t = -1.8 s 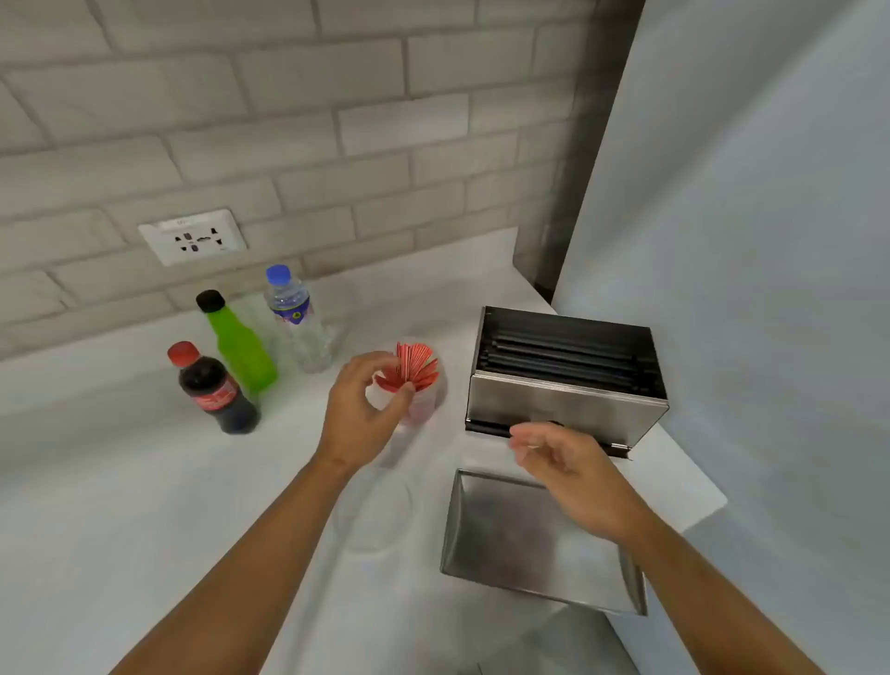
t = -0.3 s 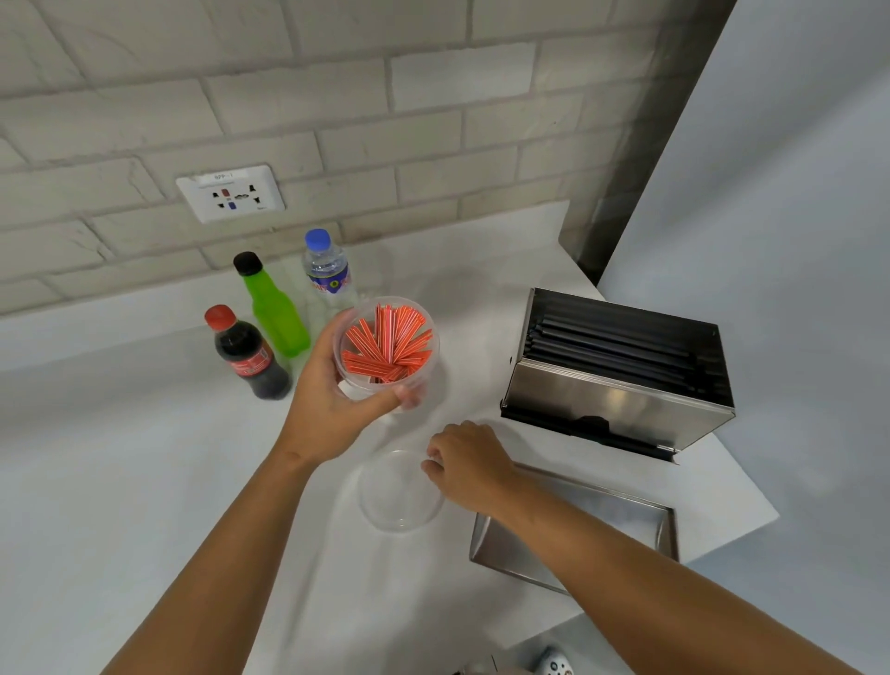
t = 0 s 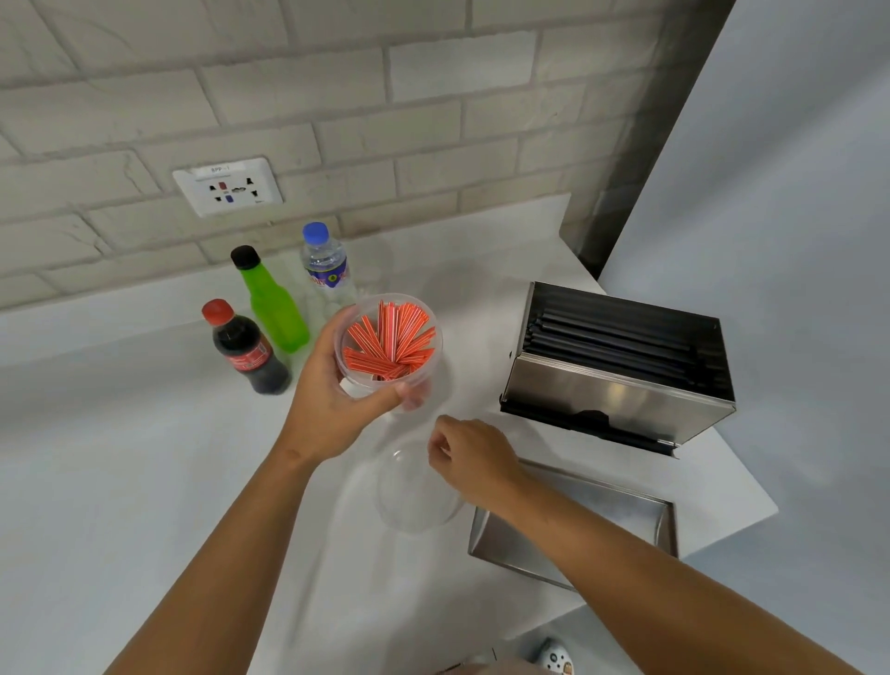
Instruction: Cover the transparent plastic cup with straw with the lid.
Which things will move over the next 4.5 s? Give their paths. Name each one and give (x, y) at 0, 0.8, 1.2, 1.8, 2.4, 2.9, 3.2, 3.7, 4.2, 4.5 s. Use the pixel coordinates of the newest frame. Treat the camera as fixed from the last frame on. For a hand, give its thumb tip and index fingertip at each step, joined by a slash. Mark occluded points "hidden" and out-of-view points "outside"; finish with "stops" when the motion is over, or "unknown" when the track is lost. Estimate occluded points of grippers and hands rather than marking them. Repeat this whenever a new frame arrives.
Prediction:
transparent plastic cup with red straws: (391, 353) (571, 439) (602, 472) (624, 489) (619, 485) (619, 481) (621, 476) (623, 461) (631, 458) (629, 453)
round transparent plastic lid: (419, 486) (701, 407) (656, 435) (646, 440) (650, 436) (651, 431) (653, 428) (655, 416) (659, 412) (654, 407)
left hand: (413, 379)/(374, 300) (584, 462)/(561, 373) (628, 469)/(595, 394) (609, 420)/(620, 374) (615, 405)/(615, 384) (614, 400)/(603, 374) (612, 405)/(597, 364) (594, 384)/(590, 361) (610, 397)/(593, 353) (588, 380)/(593, 351)
right hand: (435, 444)/(441, 450) (724, 430)/(723, 403) (671, 484)/(655, 451) (655, 487)/(646, 431) (663, 471)/(655, 424) (682, 454)/(650, 406) (704, 451)/(657, 394) (690, 453)/(665, 387) (674, 442)/(684, 403) (669, 444)/(694, 406)

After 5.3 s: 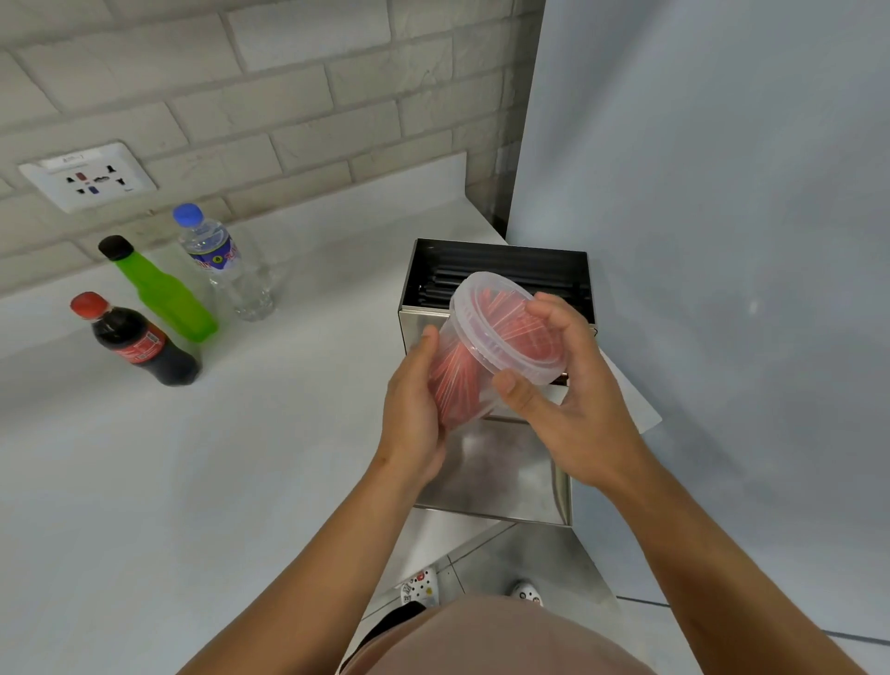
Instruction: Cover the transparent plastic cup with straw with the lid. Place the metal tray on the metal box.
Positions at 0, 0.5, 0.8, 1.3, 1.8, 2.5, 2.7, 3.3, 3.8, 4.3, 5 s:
transparent plastic cup with red straws: (481, 356) (475, 384) (463, 385) (464, 398) (466, 397) (493, 371) (496, 372) (450, 359) (342, 360) (294, 369) (295, 369)
round transparent plastic lid: (509, 326) (515, 359) (503, 367) (503, 373) (498, 364) (491, 321) (493, 324) (446, 318) (336, 340) (287, 355) (284, 359)
left hand: (433, 330)/(471, 331) (445, 331)/(473, 346) (434, 359)/(445, 358) (436, 346)/(468, 368) (431, 351)/(468, 363) (457, 314)/(463, 284) (447, 314)/(465, 288) (398, 313)/(408, 282) (289, 332)/(316, 312) (251, 361)/(275, 347) (237, 344)/(230, 328)
right hand: (501, 374)/(520, 308) (482, 393)/(479, 300) (479, 374)/(479, 316) (478, 400)/(481, 311) (478, 376)/(486, 298) (558, 318)/(539, 283) (550, 326)/(537, 294) (489, 316)/(487, 278) (376, 320)/(357, 328) (315, 343)/(305, 341) (341, 339)/(340, 340)

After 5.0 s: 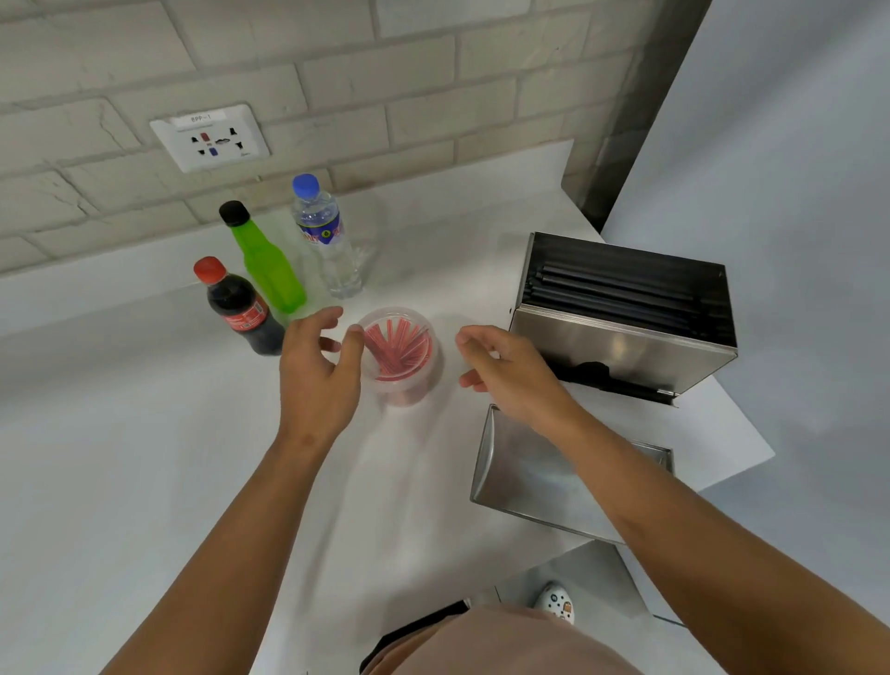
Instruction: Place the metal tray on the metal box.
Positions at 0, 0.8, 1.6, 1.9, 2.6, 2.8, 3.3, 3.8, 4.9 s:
rectangular metal tray: (570, 479) (578, 477) (592, 460) (609, 432) (632, 339) (637, 321) (634, 291) (617, 289) (624, 291)
left hand: (354, 326)/(342, 308) (543, 449)/(524, 419) (527, 427)/(545, 419) (545, 410)/(536, 361) (557, 335)/(529, 291) (567, 303)/(543, 264) (556, 265)/(530, 274) (543, 263)/(521, 293) (567, 277)/(543, 291)
right hand: (459, 333)/(451, 333) (664, 448)/(664, 435) (670, 446)/(686, 417) (681, 430)/(672, 418) (841, 398)/(717, 376) (738, 398)/(718, 400) (761, 300)/(742, 301) (728, 277)/(712, 296) (741, 285)/(731, 336)

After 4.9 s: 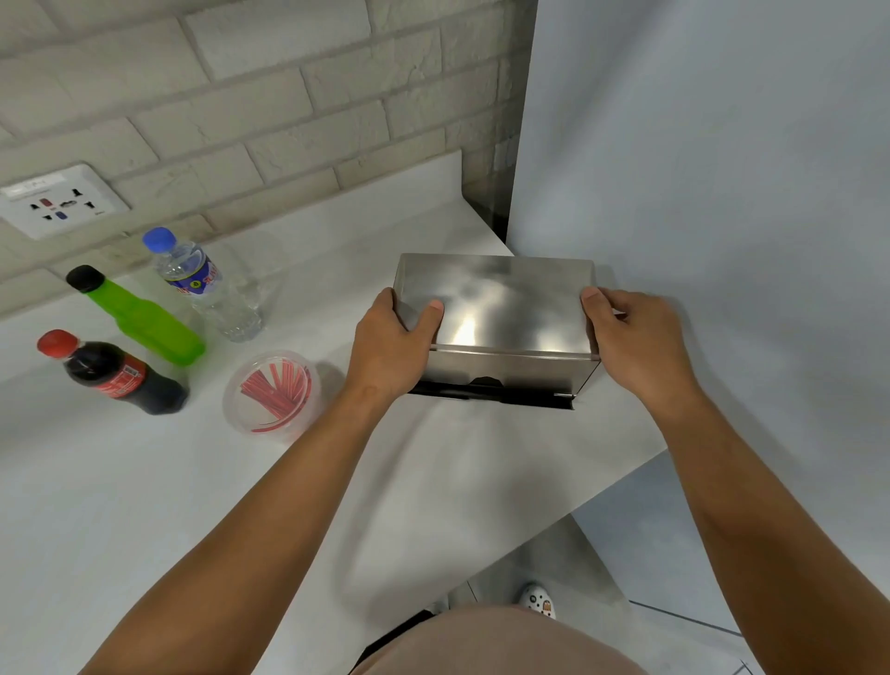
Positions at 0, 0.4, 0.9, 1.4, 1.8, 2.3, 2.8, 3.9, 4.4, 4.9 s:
left hand: (433, 299)/(417, 314) (433, 297)/(419, 306) (435, 288)/(419, 311) (440, 290)/(416, 276) (539, 277)/(523, 275) (551, 262)/(537, 274) (392, 269)/(399, 254) (446, 287)/(447, 267) (474, 293)/(464, 268) (474, 291)/(466, 258)
right hand: (594, 287)/(594, 337) (598, 292)/(600, 341) (590, 288)/(596, 335) (582, 291)/(588, 272) (581, 263)/(573, 274) (583, 255)/(576, 288) (459, 265)/(457, 255) (490, 300)/(494, 270) (516, 301)/(518, 270) (533, 299)/(545, 274)

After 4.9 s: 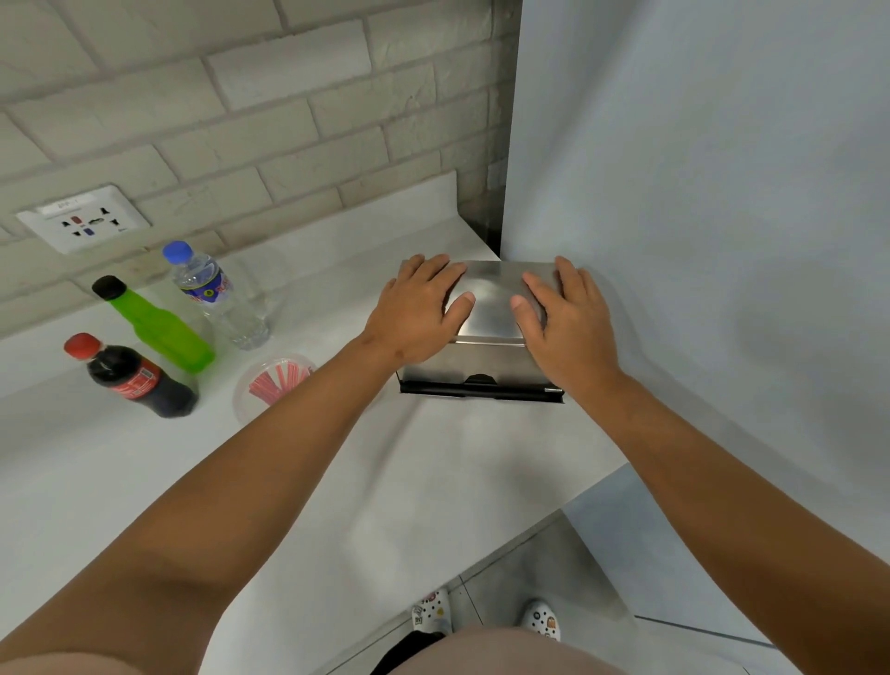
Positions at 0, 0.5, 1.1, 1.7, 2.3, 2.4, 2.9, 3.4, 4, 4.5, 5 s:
rectangular metal tray: (487, 302) (487, 312) (479, 333) (485, 338) (463, 303) (455, 290) (419, 227) (408, 199) stops
metal dispenser box with black straws: (485, 334) (486, 345) (484, 366) (488, 368) (468, 333) (460, 320) (427, 258) (416, 231) stops
left hand: (466, 294)/(459, 265) (462, 312)/(447, 287) (466, 339)/(444, 315) (456, 386)/(395, 336) (436, 348)/(377, 305) (428, 333)/(371, 292) (397, 261)/(345, 231) (388, 229)/(338, 202) (385, 226)/(335, 199) (374, 250)/(352, 231) (378, 351)/(373, 330)
right hand: (520, 300)/(532, 279) (520, 340)/(534, 283) (522, 375)/(529, 296) (534, 379)/(564, 293) (505, 326)/(532, 253) (496, 311)/(521, 241) (455, 244)/(477, 189) (439, 214)/(461, 165) (435, 211)/(459, 163) (468, 226)/(470, 195) (471, 337)/(458, 310)

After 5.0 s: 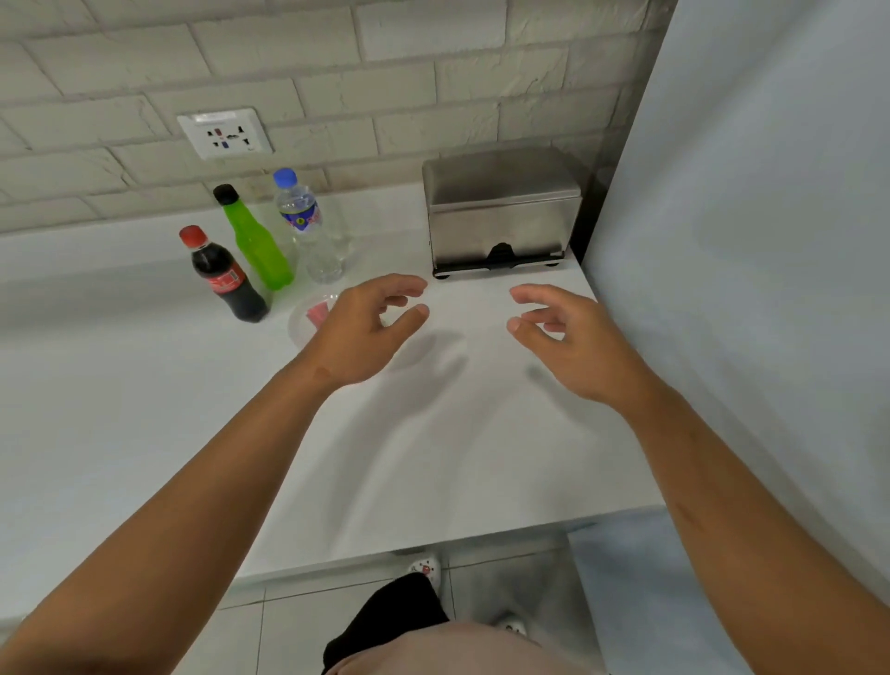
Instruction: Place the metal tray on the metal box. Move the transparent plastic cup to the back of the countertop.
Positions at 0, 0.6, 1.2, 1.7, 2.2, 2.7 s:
transparent plastic cup with red straws: (318, 326) (318, 326) (318, 326) (329, 326) (353, 290) (371, 246)
round transparent plastic lid: (314, 319) (314, 319) (314, 319) (327, 313) (353, 276) (371, 229)
left hand: (422, 310)/(424, 290) (279, 333)/(280, 300) (289, 346)/(297, 304) (305, 336)/(307, 299) (331, 299)/(333, 267) (351, 248)/(342, 225)
right hand: (512, 323)/(509, 294) (366, 357)/(378, 318) (326, 364)/(338, 325) (333, 348)/(350, 319) (356, 308)/(374, 285) (381, 255)/(390, 237)

